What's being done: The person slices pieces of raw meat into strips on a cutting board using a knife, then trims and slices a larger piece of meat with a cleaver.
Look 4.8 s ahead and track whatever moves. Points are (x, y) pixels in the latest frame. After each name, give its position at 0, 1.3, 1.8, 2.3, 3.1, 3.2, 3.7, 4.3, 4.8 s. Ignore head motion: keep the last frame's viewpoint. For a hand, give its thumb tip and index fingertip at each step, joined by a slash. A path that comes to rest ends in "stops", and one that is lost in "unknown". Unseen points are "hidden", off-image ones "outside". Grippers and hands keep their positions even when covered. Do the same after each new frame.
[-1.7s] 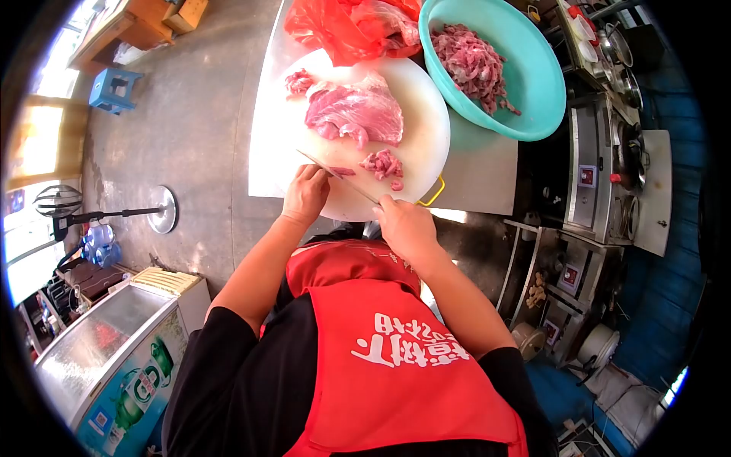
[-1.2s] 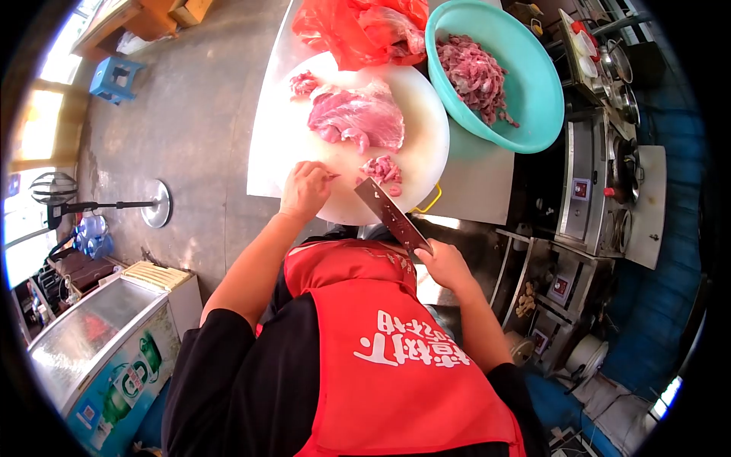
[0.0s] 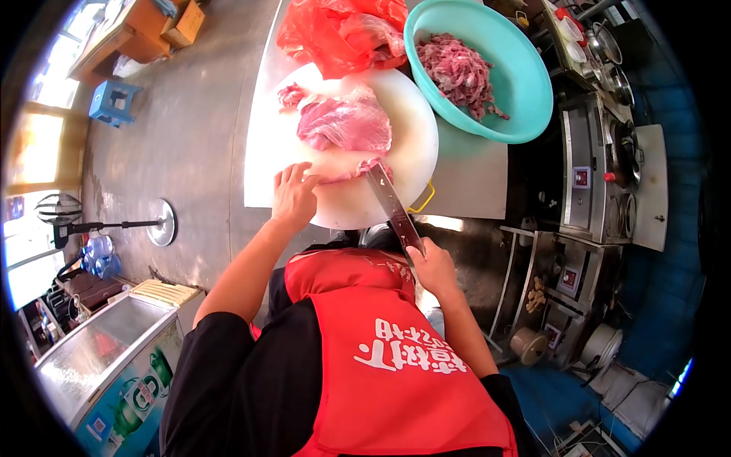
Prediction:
steel cleaver: (393, 206) (373, 199) (360, 195) (395, 220) (388, 226) (397, 231) (415, 212) (400, 196) (510, 161)
small pile of sliced meat strips: (375, 169) (375, 169) (375, 169) (375, 169) (375, 169) (375, 169) (373, 174) (382, 172) (476, 63)
long strip of raw meat: (335, 177) (351, 185) (345, 185) (333, 183) (332, 183) (330, 181) (349, 171) hidden hidden
left hand: (312, 188)/(321, 177) (338, 192)/(345, 184) (329, 192)/(336, 184) (324, 194)/(331, 185) (316, 187)/(322, 180) (315, 186)/(320, 180) (335, 186)/(339, 166) (383, 191)/(382, 150) (467, 77)/(470, 48)
right hand: (410, 247)/(418, 249) (405, 227)/(413, 226) (388, 226)/(397, 224) (424, 252)/(430, 252) (415, 255)/(423, 252) (426, 262)/(435, 260) (418, 252)/(419, 254) (398, 239)/(396, 242) (485, 211)/(482, 214)

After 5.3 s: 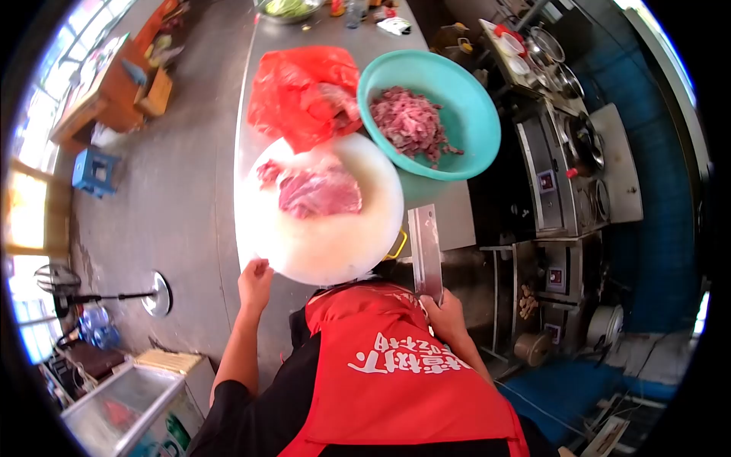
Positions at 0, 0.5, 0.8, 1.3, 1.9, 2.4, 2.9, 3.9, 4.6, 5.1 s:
steel cleaver: (426, 251) (397, 243) (409, 239) (421, 232) (401, 215) (410, 228) (405, 230) (317, 236) (281, 248) (296, 232)
large slab of raw meat: (320, 189) (327, 190) (332, 192) (331, 198) (302, 175) (316, 218) stops
left hand: (270, 268)/(266, 261) (311, 199)/(308, 178) (341, 183)/(332, 168) (325, 196)/(322, 178) (312, 196)/(309, 180) (292, 268)/(288, 257) (306, 258)/(304, 252) (267, 221)/(265, 221) (256, 217)/(254, 219) (251, 224)/(250, 222)
right hand: (425, 297)/(428, 295) (412, 285)/(419, 284) (426, 282)/(431, 276) (439, 272)/(442, 271) (426, 253)/(427, 245) (432, 264)/(434, 260) (426, 266)/(431, 263) (334, 276)/(336, 282) (294, 283)/(297, 287) (298, 274)/(301, 279)

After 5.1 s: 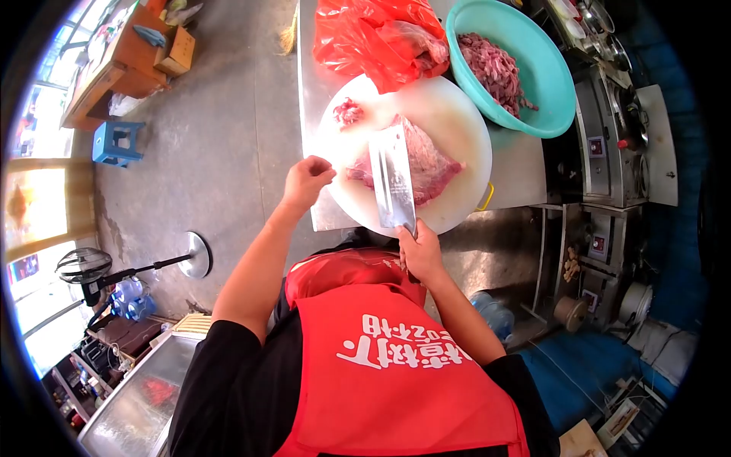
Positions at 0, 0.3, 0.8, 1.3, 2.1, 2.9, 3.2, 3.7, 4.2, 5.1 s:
steel cleaver: (393, 182) (406, 199) (381, 202) (367, 200) (425, 207) (472, 229) (484, 225) (497, 190) (459, 179) (442, 169)
large slab of raw meat: (412, 163) (401, 161) (412, 165) (408, 164) (403, 164) (403, 164) (409, 163) (405, 170) (394, 174) (391, 176)
small scrap of fat: hidden hidden (349, 172) (342, 174) (274, 67) hidden hidden hidden hidden hidden
left hand: (332, 173)/(329, 170) (355, 165)/(350, 161) (346, 171)/(343, 173) (342, 170)/(339, 173) (280, 70)/(267, 68) (380, 152)/(382, 139) (394, 197)/(395, 192) (424, 163)/(422, 159) (422, 161)/(412, 161) (414, 148)/(409, 150)
right hand: (397, 229)/(399, 235) (408, 244)/(408, 250) (388, 249)/(390, 252) (378, 242)/(386, 239) (422, 260)/(422, 261) (457, 271)/(454, 275) (470, 269)/(467, 275) (498, 237)/(494, 239) (476, 218)/(473, 223) (450, 212)/(445, 220)

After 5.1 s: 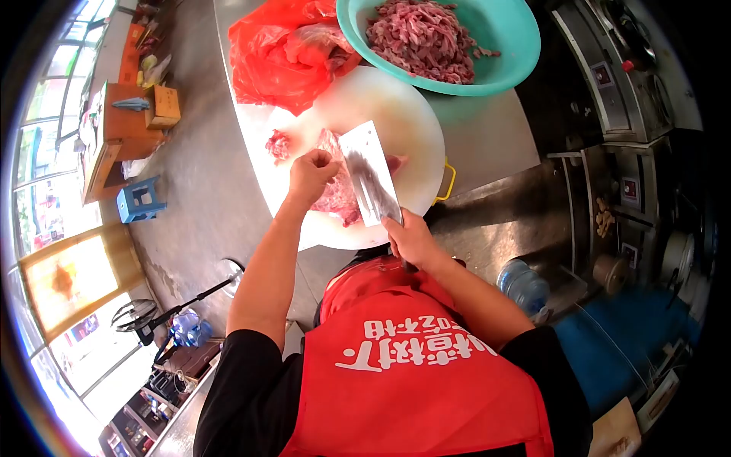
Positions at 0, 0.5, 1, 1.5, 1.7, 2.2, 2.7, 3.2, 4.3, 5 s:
steel cleaver: (370, 176) (362, 169) (357, 167) (351, 169) (347, 188) (339, 177) (329, 172) (316, 171) (361, 181) (403, 207)
large slab of raw meat: (343, 186) (333, 180) (330, 176) (329, 177) (338, 177) (341, 179) (345, 178) (347, 178) (325, 185) (325, 185)
long strip of fatty membrane: hidden (319, 152) (313, 145) (310, 146) (306, 146) (293, 144) (283, 143) (275, 140) (264, 116) (275, 160)
left hand: (339, 161)/(333, 166) (322, 153)/(315, 155) (305, 142)/(298, 142) (290, 140)/(282, 140) (284, 136)/(278, 136) (263, 132)/(260, 131) (249, 131)/(248, 130) (241, 133)/(241, 129) (237, 132)/(236, 128) (259, 174)/(259, 165)
right hand: (386, 221)/(387, 228) (371, 213)/(371, 220) (364, 210)/(362, 217) (358, 212)/(359, 222) (356, 236)/(359, 243) (352, 222)/(353, 227) (344, 215)/(347, 222) (330, 212)/(333, 220) (369, 236)/(370, 242) (401, 258)/(400, 265)

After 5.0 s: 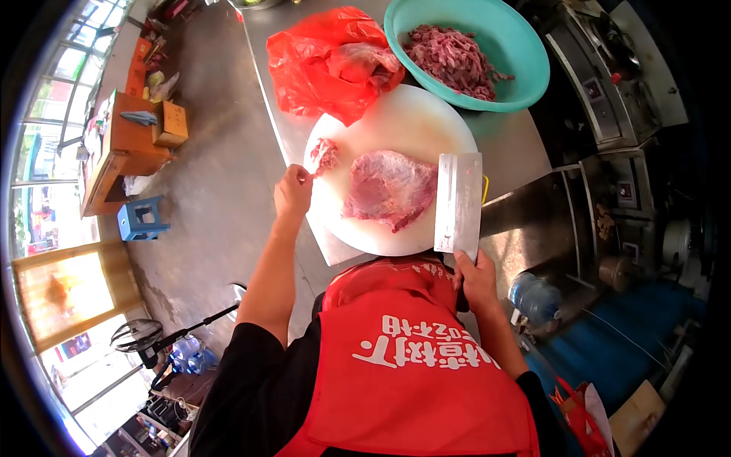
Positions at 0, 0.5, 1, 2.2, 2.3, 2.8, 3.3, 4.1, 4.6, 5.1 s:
steel cleaver: (458, 206) (482, 213) (492, 177) (422, 192) (418, 190) (428, 194) (430, 204) (427, 217) (434, 212) (466, 157)
large slab of raw meat: (388, 189) (398, 188) (396, 188) (392, 189) (390, 190) (394, 189) (392, 185) (402, 182) stops
thin sliver of membrane: hidden hidden hidden hidden hidden hidden (392, 222) (367, 233) (323, 231) (324, 152)
left hand: (306, 179)/(305, 171) (376, 206)/(367, 180) (397, 239)/(402, 227) (402, 208)/(398, 216) (401, 208)/(398, 214) (396, 214)/(395, 220) (387, 223)/(386, 230) (354, 238)/(351, 244) (316, 227)/(313, 231) (340, 177)/(328, 164)
right hand: (459, 253)/(458, 260) (481, 259)/(479, 265) (506, 223)/(506, 229) (453, 210)/(460, 217) (449, 210)/(455, 217) (462, 211)/(471, 217) (467, 218)/(472, 222) (467, 225)/(469, 229) (476, 224)/(481, 225) (500, 189)/(504, 194)

